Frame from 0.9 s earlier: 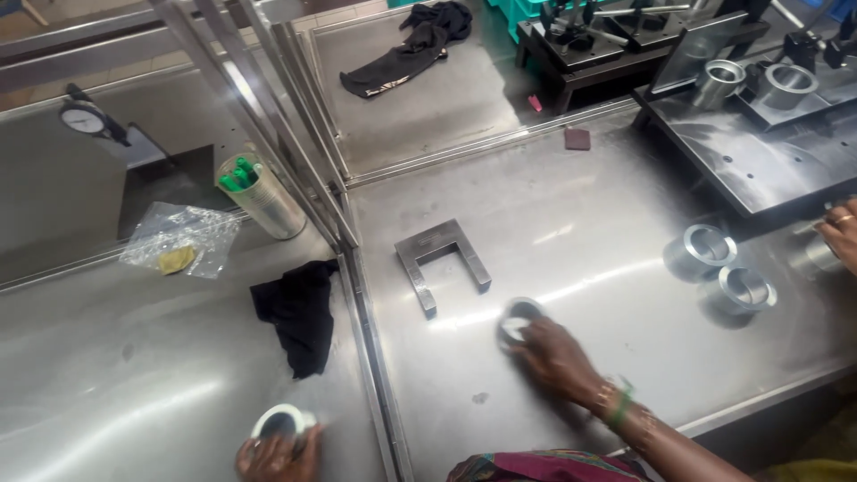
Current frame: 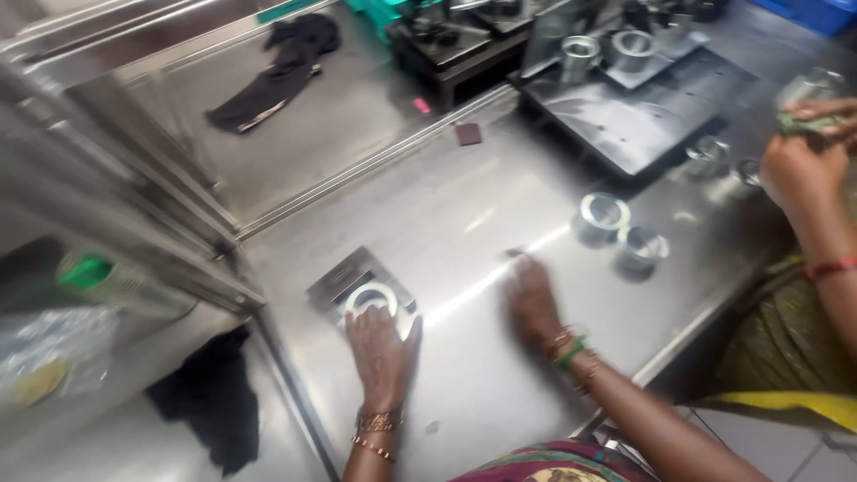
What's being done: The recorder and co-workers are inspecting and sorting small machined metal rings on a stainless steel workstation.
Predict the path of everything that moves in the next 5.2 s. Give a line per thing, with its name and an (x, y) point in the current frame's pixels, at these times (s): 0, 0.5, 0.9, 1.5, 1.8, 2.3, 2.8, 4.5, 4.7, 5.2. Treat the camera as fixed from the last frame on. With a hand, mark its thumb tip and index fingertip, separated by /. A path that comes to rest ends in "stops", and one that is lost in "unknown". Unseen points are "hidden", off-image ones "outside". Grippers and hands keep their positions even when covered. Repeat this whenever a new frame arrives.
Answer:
machined metal ring: (371, 304) (350, 392) outside outside outside outside outside outside hidden hidden
machined metal ring: (641, 249) (605, 270) (393, 332) (363, 303) (384, 316) outside outside hidden hidden hidden
machined metal ring: (601, 217) (601, 217) (601, 217) (601, 217) (606, 213) (419, 328) (360, 303) outside outside outside
machined metal ring: (747, 175) (747, 175) (747, 175) (747, 175) (747, 175) (747, 175) (747, 175) (354, 306) (346, 300) (382, 296)
machined metal ring: (706, 157) (706, 157) (706, 157) (706, 157) (706, 157) (706, 157) (706, 157) (706, 157) (706, 157) (674, 231)
left hand: (416, 314)/(394, 309) (383, 394)/(372, 407) outside (390, 310)/(375, 307) (412, 318)/(395, 319) outside (270, 427)/(243, 426) outside outside/(161, 477) (406, 329)/(367, 308)
right hand: (504, 287)/(503, 274) (582, 281)/(596, 281) (401, 363)/(404, 354) (424, 311)/(411, 304) (584, 232)/(597, 219) (434, 347)/(436, 341) (361, 329)/(374, 329) (366, 327)/(377, 327) (361, 327)/(367, 325) (627, 247)/(653, 227)

